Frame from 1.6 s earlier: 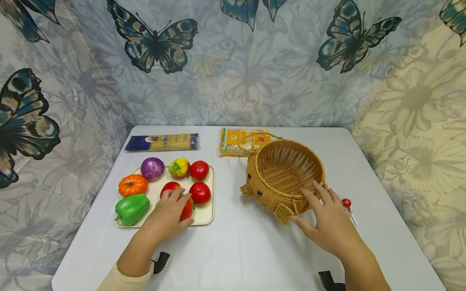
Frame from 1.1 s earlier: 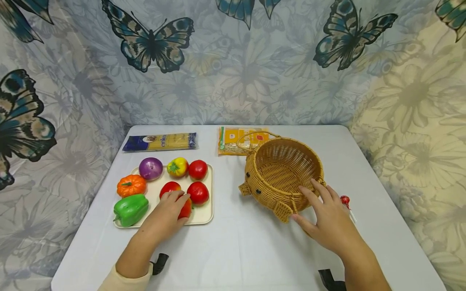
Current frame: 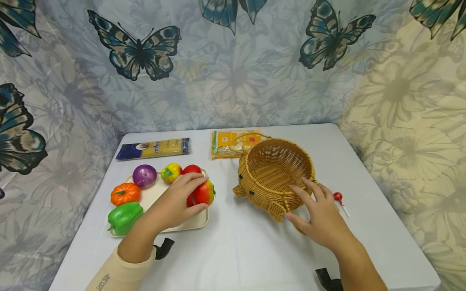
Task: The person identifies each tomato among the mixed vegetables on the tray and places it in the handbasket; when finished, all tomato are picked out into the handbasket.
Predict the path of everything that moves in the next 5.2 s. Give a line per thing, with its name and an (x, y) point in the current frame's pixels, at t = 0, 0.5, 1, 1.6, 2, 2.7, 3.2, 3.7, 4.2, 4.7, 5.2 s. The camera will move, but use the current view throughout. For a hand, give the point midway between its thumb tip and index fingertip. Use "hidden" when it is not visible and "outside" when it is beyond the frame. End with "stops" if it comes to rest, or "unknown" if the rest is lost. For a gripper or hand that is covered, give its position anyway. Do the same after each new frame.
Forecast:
red tomato with yellow-green top: (203, 193) (232, 174) (254, 161) (268, 169) (266, 177) (280, 172) stops
red tomato with yellow-green top: (166, 197) (166, 197) (166, 197) (166, 197) (166, 197) (166, 197) (169, 199) (172, 200) (170, 200) (177, 189) (200, 175)
left hand: (213, 193) (241, 174) (263, 162) (279, 170) (279, 170) (230, 172) (201, 185) (186, 198) (181, 200) (187, 189) (211, 176)

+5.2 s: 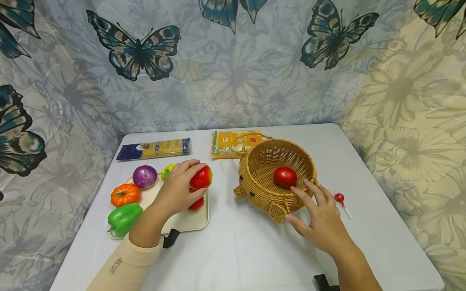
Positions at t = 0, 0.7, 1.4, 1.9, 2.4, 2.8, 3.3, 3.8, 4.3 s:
red tomato with yellow-green top: (201, 177) (243, 166) (265, 170) (262, 176) (266, 180) stops
left hand: (212, 177) (256, 166) (280, 171) (273, 171) (249, 175) (226, 188) (211, 199) (204, 200) (209, 195)

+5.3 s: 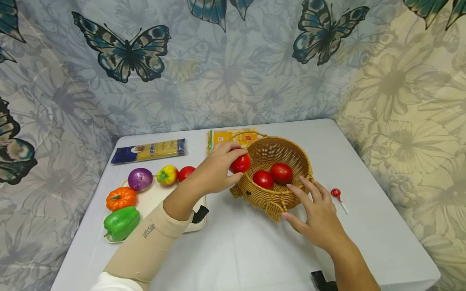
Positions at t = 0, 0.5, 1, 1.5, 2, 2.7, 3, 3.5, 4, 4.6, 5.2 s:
red tomato: (240, 162) (261, 166) (263, 172) (266, 181) stops
red tomato with yellow-green top: (186, 174) (186, 174) (186, 174) (186, 174) (189, 175) (191, 176) (191, 177) (195, 171) (213, 159) (245, 154) (261, 165)
left hand: (251, 163) (272, 166) (275, 171) (264, 169) (224, 169) (204, 175) (202, 177) (207, 170) (225, 158) (256, 154) (272, 166)

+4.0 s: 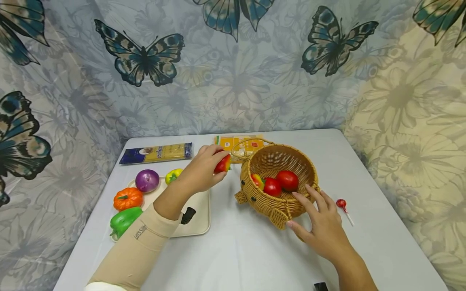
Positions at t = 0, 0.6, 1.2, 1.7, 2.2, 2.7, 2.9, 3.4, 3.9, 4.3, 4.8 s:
red tomato with yellow-green top: (222, 163) (253, 160) (268, 171) (290, 194) stops
yellow-red tomato with green stem: (174, 177) (174, 177) (174, 177) (174, 177) (174, 177) (177, 177) (178, 178) (181, 178) (186, 173) (202, 165) (231, 158)
left hand: (234, 163) (265, 160) (280, 172) (276, 172) (247, 169) (210, 171) (202, 173) (190, 177) (197, 173) (213, 166) (242, 159)

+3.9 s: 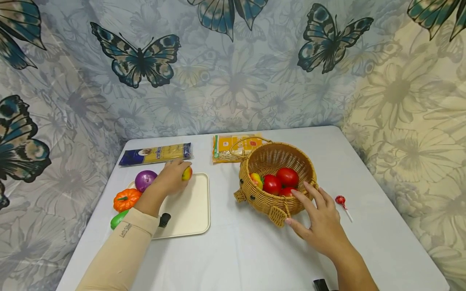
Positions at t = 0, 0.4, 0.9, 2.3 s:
yellow-red tomato with green stem: (185, 173) (200, 164) (228, 157) (274, 176)
left hand: (196, 172) (211, 165) (239, 158) (282, 174)

